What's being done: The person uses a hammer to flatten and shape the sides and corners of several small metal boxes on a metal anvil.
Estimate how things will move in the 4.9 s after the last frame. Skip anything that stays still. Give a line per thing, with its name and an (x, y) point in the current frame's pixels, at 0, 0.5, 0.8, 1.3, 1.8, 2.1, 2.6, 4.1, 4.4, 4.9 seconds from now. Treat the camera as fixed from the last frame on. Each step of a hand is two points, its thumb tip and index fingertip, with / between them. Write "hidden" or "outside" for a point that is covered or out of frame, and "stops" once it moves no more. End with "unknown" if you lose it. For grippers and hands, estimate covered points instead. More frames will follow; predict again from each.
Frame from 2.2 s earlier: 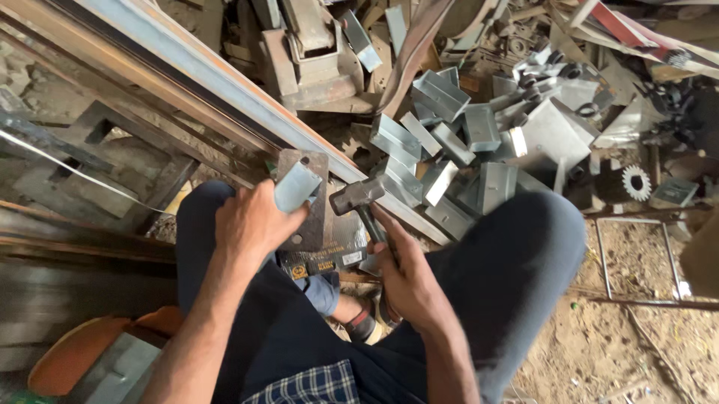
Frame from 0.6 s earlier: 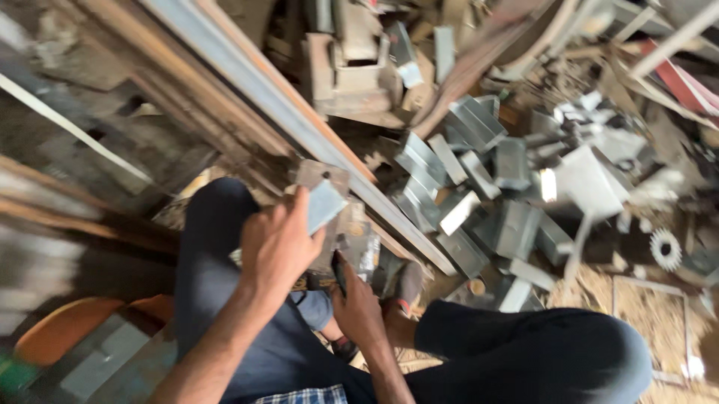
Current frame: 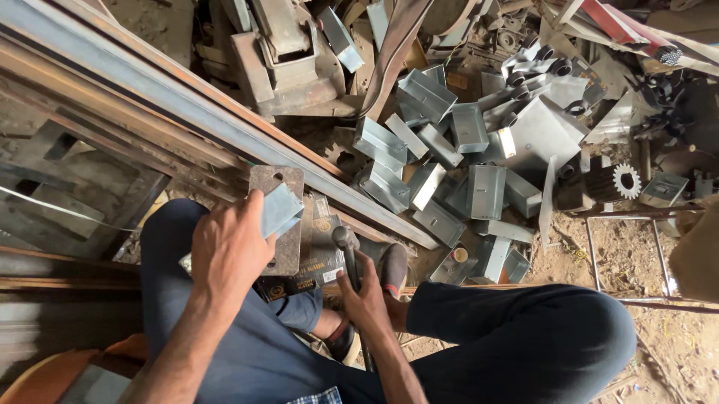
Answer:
hammer with black handle: (352, 265) (332, 253) stops
left hand: (267, 227)/(254, 197) (271, 229)/(248, 194) (270, 226)/(246, 196) (270, 226)/(245, 209) (268, 228)/(244, 207) (269, 228)/(244, 210) (270, 229)/(244, 206) (270, 228)/(246, 206) stops
right hand: (338, 268)/(353, 247) (326, 261)/(323, 259) (324, 262)/(332, 257) (324, 264)/(331, 258) (326, 265)/(333, 261) stops

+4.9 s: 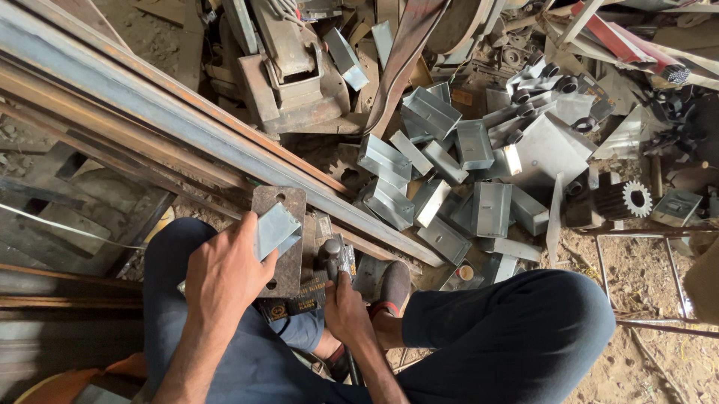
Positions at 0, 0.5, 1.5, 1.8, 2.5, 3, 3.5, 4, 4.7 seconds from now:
small galvanized metal box: (270, 232) (270, 232) (268, 230) (268, 230) (269, 231) (269, 231) (271, 231) (263, 230) (230, 272)
left hand: (273, 247)/(249, 230) (272, 248)/(249, 230) (273, 246)/(249, 229) (273, 245)/(249, 232) (266, 250)/(248, 224) (267, 248)/(248, 227) (271, 249)/(250, 230) (262, 247)/(236, 225) (207, 245)/(215, 236)

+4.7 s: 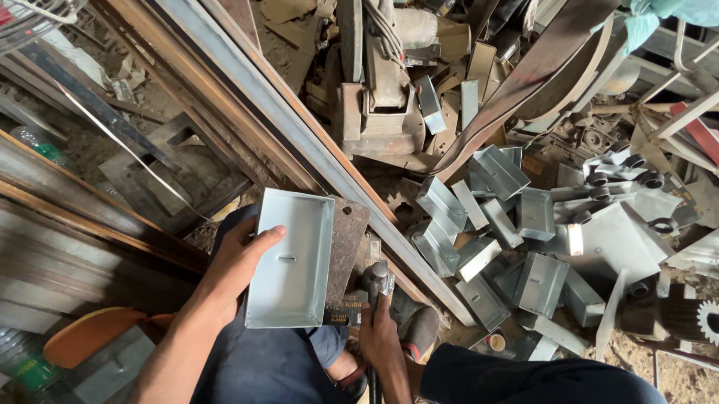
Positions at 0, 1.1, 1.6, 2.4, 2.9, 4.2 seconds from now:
hammer with black handle: (374, 294) (428, 295) (460, 334) (455, 338) (464, 336) (418, 321)
small galvanized metal box: (290, 259) (312, 310) (380, 340) (400, 340) (396, 351) (330, 313)
left hand: (281, 230)/(286, 224) (308, 292)/(307, 276) (375, 372)/(365, 317) (380, 393)/(395, 300) (383, 399)/(393, 311) (323, 326)/(347, 291)
right hand: (366, 305)/(379, 294) (416, 297)/(409, 301) (440, 326)/(443, 330) (429, 337)/(435, 328) (446, 335)/(444, 326) (390, 312)/(404, 315)

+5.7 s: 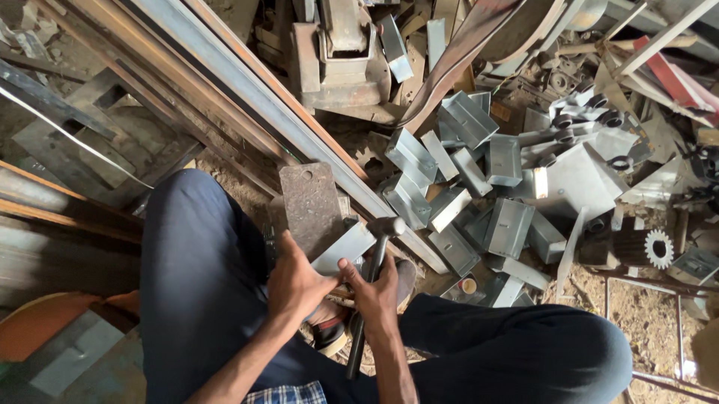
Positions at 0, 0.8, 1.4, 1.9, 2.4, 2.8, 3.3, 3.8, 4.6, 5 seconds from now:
hammer with black handle: (376, 260) (375, 253) (379, 241) (385, 242) (365, 250) (359, 254) (370, 237) (367, 247) (365, 250) (371, 243)
small galvanized metal box: (339, 251) (306, 261) (311, 261) (311, 260) (313, 261) (312, 263) (313, 256) (313, 262) stops
left hand: (343, 273)/(284, 230) (299, 286)/(288, 235) (295, 284)/(289, 251) (296, 283)/(288, 246) (296, 283)/(291, 249) (297, 281)/(291, 246) (292, 276)/(281, 242) (295, 280)/(281, 245) (297, 282)/(276, 228) (298, 285)/(278, 228)
right hand: (340, 261)/(364, 248) (341, 254)/(375, 241) (371, 251)/(385, 236) (383, 259)/(393, 229) (362, 261)/(376, 241) (356, 266)/(368, 254) (375, 251)/(377, 231) (372, 264)/(367, 237) (360, 260)/(358, 242) (364, 253)/(356, 230)

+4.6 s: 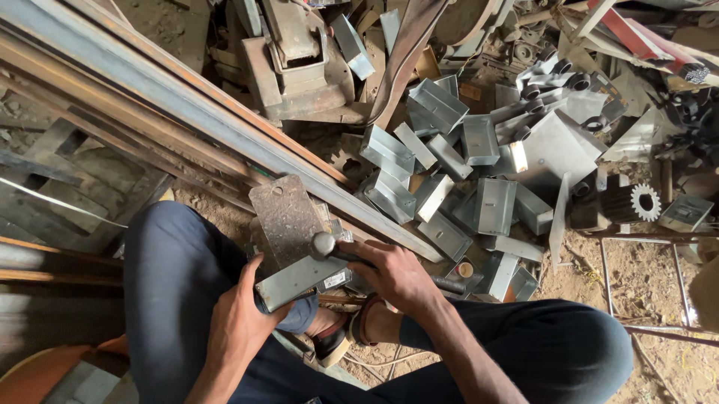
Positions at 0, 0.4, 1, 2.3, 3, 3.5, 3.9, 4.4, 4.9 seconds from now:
small galvanized metal box: (300, 279) (302, 280) (303, 280) (305, 278) (305, 276) (306, 277) (307, 273) (309, 274) (311, 265)
left hand: (292, 301)/(261, 250) (293, 304)/(264, 250) (296, 307)/(262, 242) (298, 299)/(261, 241) (302, 298)/(294, 269) (302, 296)/(287, 257) (305, 294)/(296, 270) (305, 293)/(298, 267) (307, 284)/(299, 262)

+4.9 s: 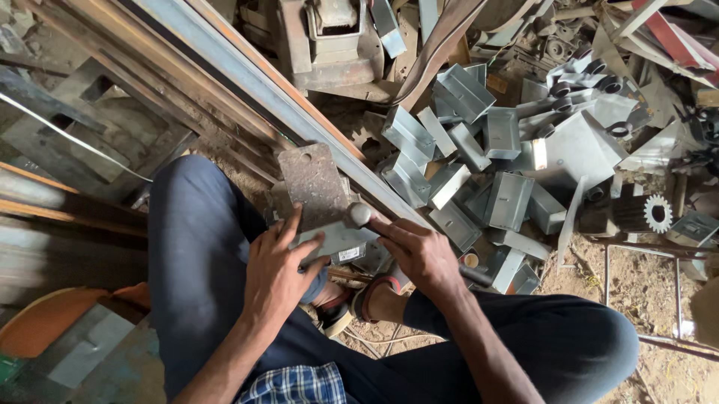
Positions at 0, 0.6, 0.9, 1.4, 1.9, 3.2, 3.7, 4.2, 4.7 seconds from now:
hammer with black handle: (383, 232) (378, 229) (372, 229) (361, 235) (356, 232) (339, 247) stops
small galvanized metal box: (330, 239) (332, 239) (335, 239) (334, 235) (345, 231) stops
left hand: (324, 257)/(319, 234) (315, 261)/(266, 198) (316, 264)/(259, 201) (318, 259)/(260, 194) (325, 254)/(262, 186) (321, 262)/(280, 192) stops
right hand: (381, 242)/(373, 222) (377, 241)/(373, 215) (371, 242)/(363, 216) (361, 245)/(353, 224) (356, 244)/(346, 221) (338, 263)/(322, 232) stops

